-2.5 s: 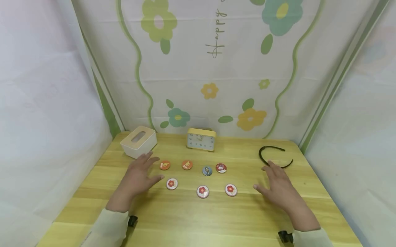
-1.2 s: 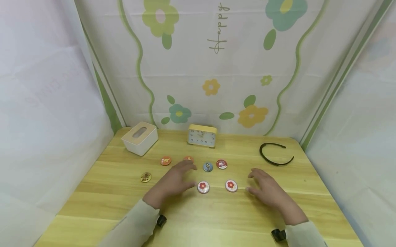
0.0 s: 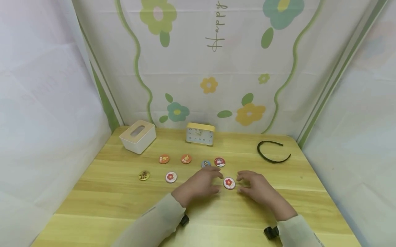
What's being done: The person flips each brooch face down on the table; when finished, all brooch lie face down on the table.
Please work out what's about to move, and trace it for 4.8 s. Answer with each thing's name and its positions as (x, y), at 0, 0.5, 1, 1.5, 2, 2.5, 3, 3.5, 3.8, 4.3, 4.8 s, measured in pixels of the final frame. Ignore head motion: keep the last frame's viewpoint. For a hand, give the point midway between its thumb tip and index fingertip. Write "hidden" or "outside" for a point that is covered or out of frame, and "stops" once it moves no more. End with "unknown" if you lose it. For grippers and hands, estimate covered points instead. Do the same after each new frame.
white brooch with red flower: (229, 183) (229, 183) (229, 183) (229, 184) (229, 184) (229, 185) (231, 182) (234, 181) (234, 182) (236, 182) (246, 186)
left hand: (222, 186) (224, 185) (225, 188) (228, 187) (229, 186) (227, 190) (228, 187) (231, 182) (231, 182) (234, 184) (244, 187)
right hand: (238, 187) (235, 185) (234, 188) (232, 188) (231, 187) (231, 187) (234, 183) (235, 182) (235, 183) (239, 183) (249, 186)

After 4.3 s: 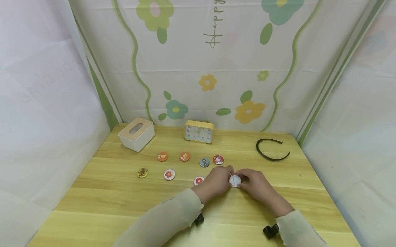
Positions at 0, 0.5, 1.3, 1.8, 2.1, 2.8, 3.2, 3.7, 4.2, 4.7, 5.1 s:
white brooch with red flower: (235, 180) (244, 184) (259, 186) (264, 188) stops
red cartoon brooch: (218, 159) (218, 159) (218, 159) (218, 159) (218, 159) (219, 160) (219, 160) (219, 161) (232, 177) (243, 189) (243, 188)
left hand: (232, 182) (243, 185) (258, 189) (262, 191) (262, 190) (231, 161) (219, 161) (218, 162) (231, 180) (243, 192) (243, 190)
right hand: (237, 181) (247, 184) (261, 187) (266, 189) (266, 189) (266, 190) (266, 190) (266, 190) (267, 190) (266, 189) (253, 189)

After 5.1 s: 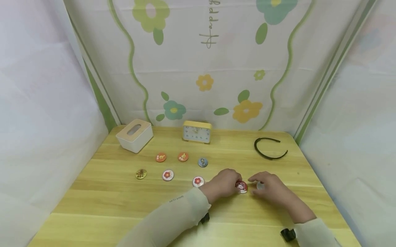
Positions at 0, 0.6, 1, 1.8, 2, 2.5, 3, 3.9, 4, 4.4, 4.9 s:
left hand: (241, 189) (241, 190) (240, 188) (240, 180) (240, 185) (241, 185) (242, 187) (229, 182) (223, 180) (200, 185) (197, 185)

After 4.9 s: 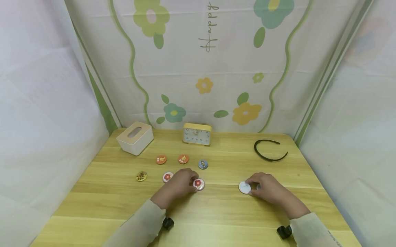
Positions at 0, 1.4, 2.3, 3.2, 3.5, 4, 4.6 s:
white brooch with red flower: (199, 184) (224, 187) stops
left hand: (197, 186) (224, 191) (224, 190) (222, 183) (222, 186) (223, 188) (209, 169)
right hand: (248, 190) (244, 187) (227, 190) stops

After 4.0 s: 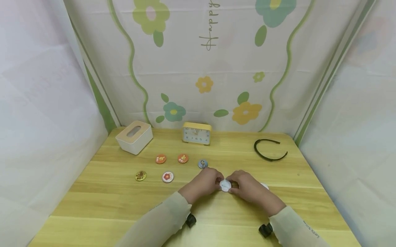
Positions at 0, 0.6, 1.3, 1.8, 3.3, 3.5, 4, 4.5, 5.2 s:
blue-grey cartoon brooch: (203, 164) (203, 164) (203, 164) (204, 177) (206, 185) (206, 185) (207, 182) (208, 184) (209, 187)
left hand: (223, 187) (209, 169) (203, 165) (204, 179) (203, 189) (205, 190) (206, 185) (205, 186) (206, 190)
right hand: (227, 188) (228, 187) (228, 187) (228, 187) (206, 189) (206, 188) (209, 182) (209, 187) (209, 189)

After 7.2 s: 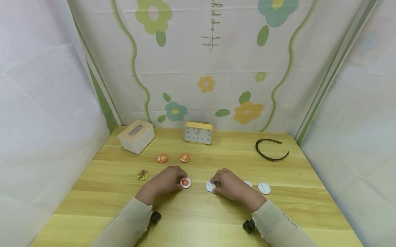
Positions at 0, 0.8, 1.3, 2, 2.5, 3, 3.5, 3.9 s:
white brooch with red flower: (186, 183) (192, 185) (193, 186) (193, 180) (193, 184) stops
left hand: (184, 185) (191, 188) (191, 189) (191, 180) (189, 184) (191, 189) (187, 169) (184, 158)
right hand: (211, 189) (198, 189) (195, 190) (195, 181) (195, 185) (196, 189) stops

